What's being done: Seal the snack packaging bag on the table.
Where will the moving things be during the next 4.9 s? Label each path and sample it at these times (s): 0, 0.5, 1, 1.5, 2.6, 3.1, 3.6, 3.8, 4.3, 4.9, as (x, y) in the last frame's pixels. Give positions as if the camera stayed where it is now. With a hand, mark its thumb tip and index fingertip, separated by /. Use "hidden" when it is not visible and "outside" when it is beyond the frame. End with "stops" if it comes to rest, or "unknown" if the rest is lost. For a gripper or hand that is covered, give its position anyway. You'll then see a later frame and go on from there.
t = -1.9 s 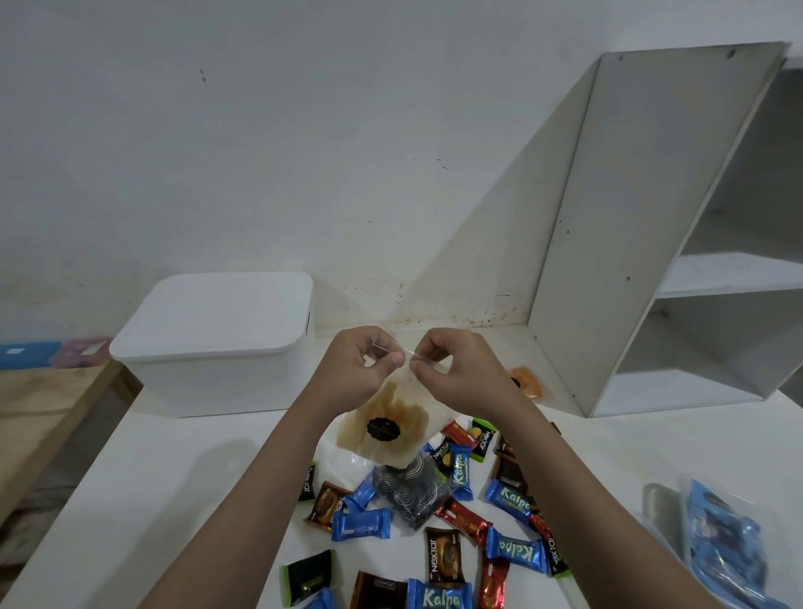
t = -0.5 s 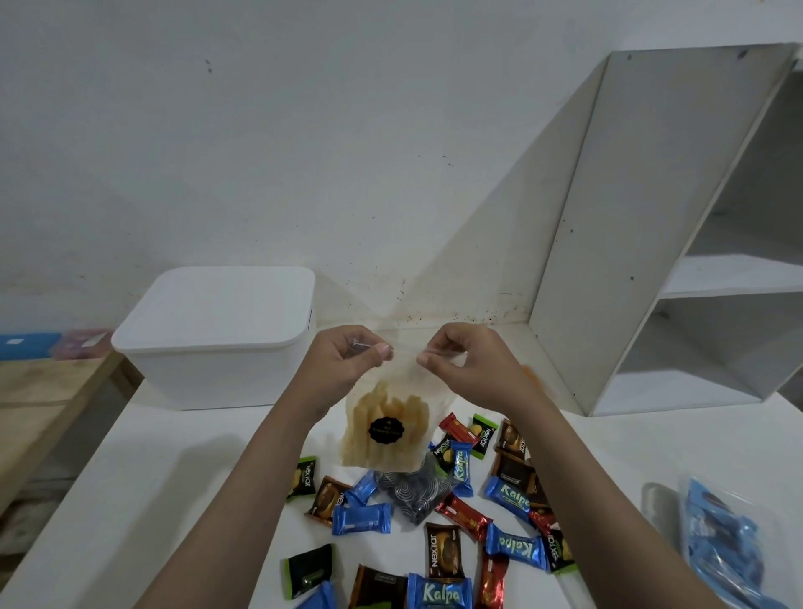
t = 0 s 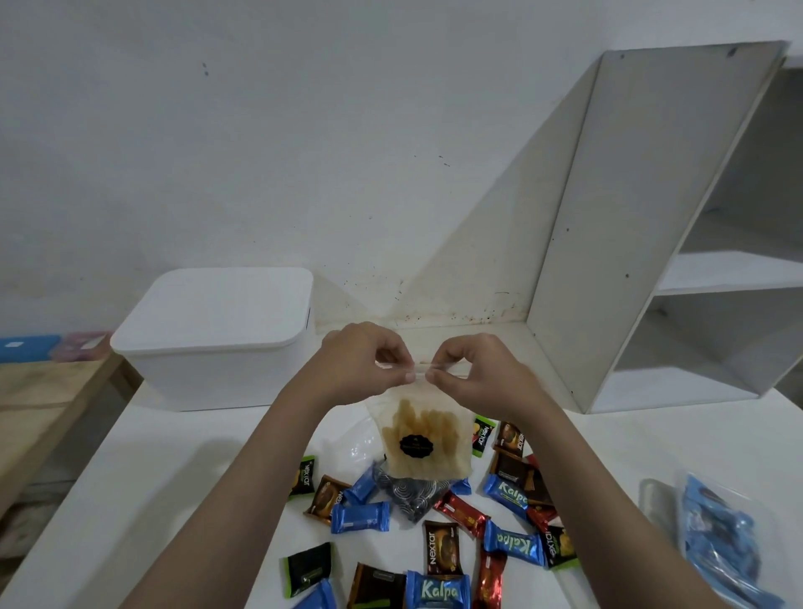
clear bag of yellow snack sticks: (420, 427) (413, 429) (418, 415) (422, 414) (426, 445) (441, 435) (428, 430) (423, 427) (373, 430) (412, 435)
left hand: (418, 374)/(414, 370) (419, 364)/(415, 371) (421, 364)/(418, 367) (426, 361)/(421, 365) (429, 372)/(429, 377) (432, 366)/(428, 371) (422, 371)/(422, 375) (411, 368)/(401, 371) (394, 373)/(392, 372) (409, 387)/(407, 395)
right hand: (427, 367)/(428, 375) (423, 366)/(421, 367) (428, 362)/(426, 363) (432, 359)/(434, 361) (432, 369)/(437, 374) (444, 363)/(451, 372) (438, 371)/(453, 384) (443, 365)/(451, 375) (407, 392)/(413, 394) (405, 411)/(412, 415)

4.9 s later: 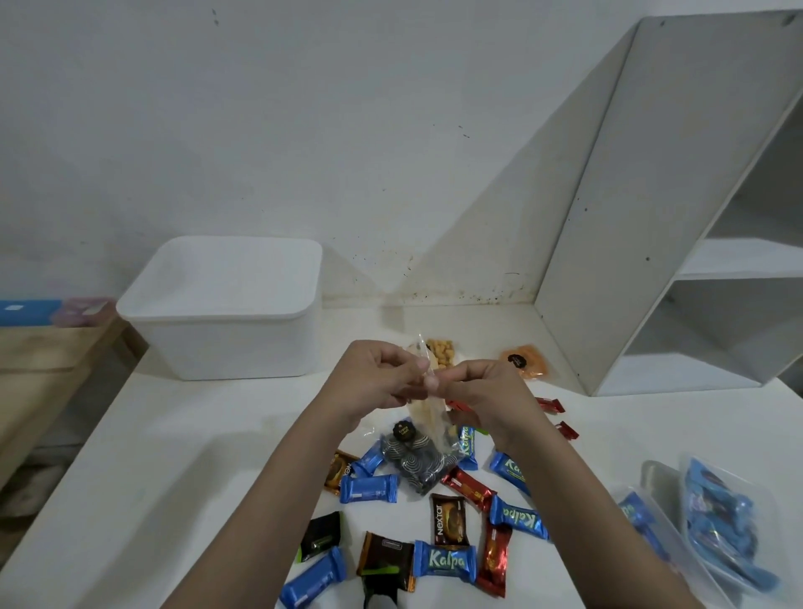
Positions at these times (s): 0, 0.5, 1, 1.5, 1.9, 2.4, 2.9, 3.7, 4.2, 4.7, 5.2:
clear bag of yellow snack sticks: (429, 409) (410, 413) (398, 374) (363, 363) (358, 372) (338, 377) (346, 370) (350, 383) stops
clear bag of golden-brown snack bites: (439, 353) (439, 353) (439, 353) (425, 350) (417, 348) (408, 361) (416, 342) (421, 324) (415, 339) (407, 345) (400, 348)
left hand: (430, 361)/(426, 370) (395, 369)/(405, 373) (380, 359)/(363, 345) (360, 367)/(342, 351) (356, 369)/(357, 341) (375, 378)/(364, 359) (381, 366)/(365, 353) (412, 281)/(424, 276) (410, 287)/(412, 290) stops
right hand: (424, 385)/(430, 389) (420, 378)/(420, 387) (424, 339)/(408, 349) (405, 317)/(404, 327) (417, 351)/(420, 342) (415, 354)/(411, 346) (430, 331)/(428, 328) (444, 298)/(454, 283) (452, 290)/(461, 269) (430, 292)/(435, 298) (426, 293)/(431, 297)

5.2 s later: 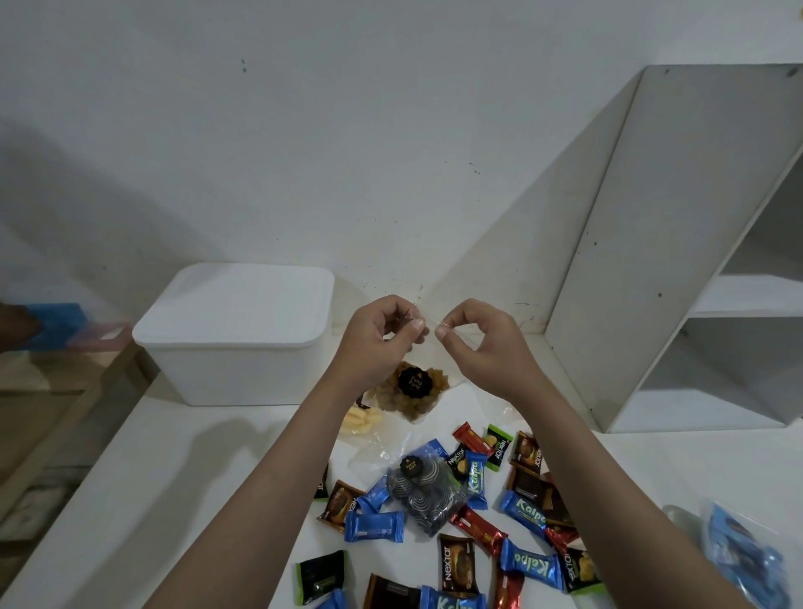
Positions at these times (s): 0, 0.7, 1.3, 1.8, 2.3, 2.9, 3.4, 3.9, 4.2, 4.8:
clear bag of golden-brown snack bites: (412, 382) (416, 382) (424, 390) (433, 391) (433, 398) (442, 405) (438, 404) stops
left hand: (418, 322)/(420, 326) (421, 327)/(425, 331) (431, 339)/(433, 344) (424, 335)/(425, 342) (441, 345)/(438, 348) (434, 347)/(432, 351) (434, 348)/(432, 354) (430, 349)/(428, 355) stops
right hand: (439, 327)/(443, 332) (435, 330)/(438, 332) (438, 339)/(442, 342) (449, 337)/(452, 344) (446, 345)/(447, 349) (452, 348)/(455, 355) (441, 349)/(445, 355) (440, 352)/(451, 360) (441, 352)/(452, 358) (446, 360)/(459, 361)

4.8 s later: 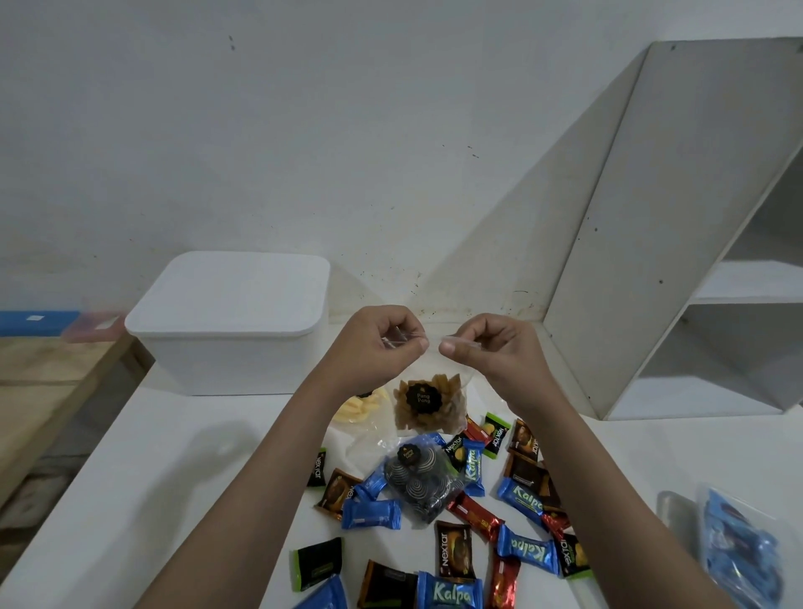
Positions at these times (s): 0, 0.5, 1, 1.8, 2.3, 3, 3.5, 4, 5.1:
clear bag of golden-brown snack bites: (428, 394) (434, 387) (421, 386) (442, 403) (426, 407) (447, 409) (439, 401) (451, 371) (444, 408)
clear bag of orange snacks: hidden hidden hidden (535, 379) (535, 379) (535, 379) (535, 379) (535, 379) (522, 351)
left hand: (422, 341)/(423, 347) (417, 335)/(412, 320) (414, 332)/(419, 318) (445, 356)/(441, 377) (433, 366)/(436, 374) (433, 413)/(434, 388) (429, 385)/(409, 388) (445, 372)/(435, 360) (490, 317)/(494, 313)
right hand: (442, 349)/(455, 350) (471, 340)/(470, 346) (464, 346)/(463, 335) (439, 385)/(447, 387) (445, 376)/(449, 380) (470, 358)/(468, 371) (446, 400)/(458, 390) (477, 379)/(477, 368) (548, 309)/(547, 319)

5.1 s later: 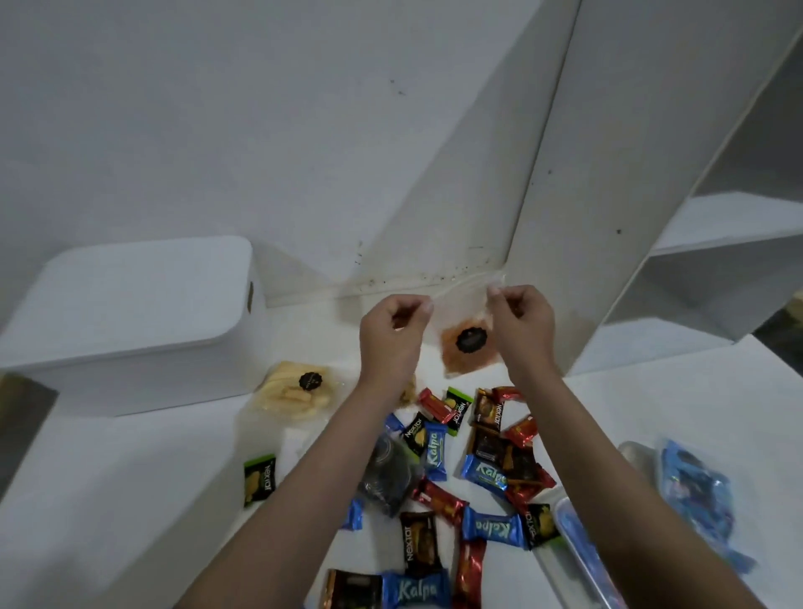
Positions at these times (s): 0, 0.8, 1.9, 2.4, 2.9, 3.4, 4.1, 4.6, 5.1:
clear bag of orange snacks: (468, 337) (391, 433) (390, 425) (407, 421) (397, 436) (416, 428) (415, 434) (410, 436) (402, 437)
left hand: (428, 303)/(431, 300) (388, 335)/(397, 348) (398, 331)/(401, 340) (403, 327)/(407, 339) (406, 347)/(404, 355) (404, 351)/(406, 345) (398, 363)/(396, 369) (402, 365)/(402, 370) (394, 366)/(392, 369)
right hand: (494, 283)/(494, 295) (411, 345)/(416, 347) (410, 339)/(412, 343) (438, 339)/(443, 352) (420, 352)/(422, 357) (427, 348)/(429, 361) (419, 352)/(420, 358) (412, 354)/(419, 358) (410, 361)/(423, 359)

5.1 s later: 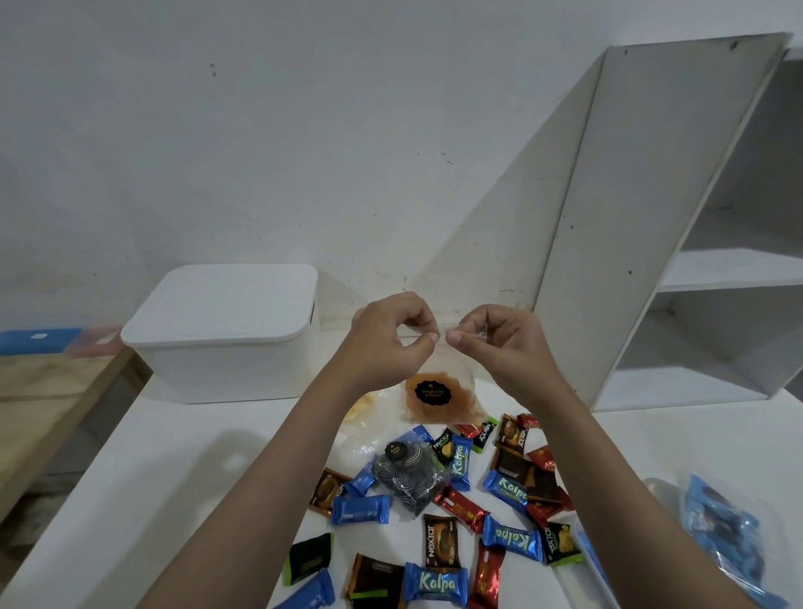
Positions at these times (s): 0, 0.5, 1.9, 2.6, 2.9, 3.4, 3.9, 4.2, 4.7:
clear bag of orange snacks: (438, 389) (434, 387) (445, 408) (433, 402) (433, 415) (457, 417) (492, 428) stops
left hand: (436, 333)/(434, 336) (443, 333)/(443, 338) (435, 356)/(435, 375) (424, 376)/(425, 373) (430, 376)/(411, 360) (452, 393)/(440, 392) (479, 425)/(468, 409) (464, 409)/(455, 400) (297, 398)/(300, 393)
right hand: (447, 330)/(456, 336) (450, 347)/(461, 343) (433, 392)/(444, 397) (441, 381)/(440, 387) (453, 366)/(449, 376) (470, 383)/(483, 391) (507, 426)/(509, 418) (504, 416)/(506, 405) (362, 394)/(372, 380)

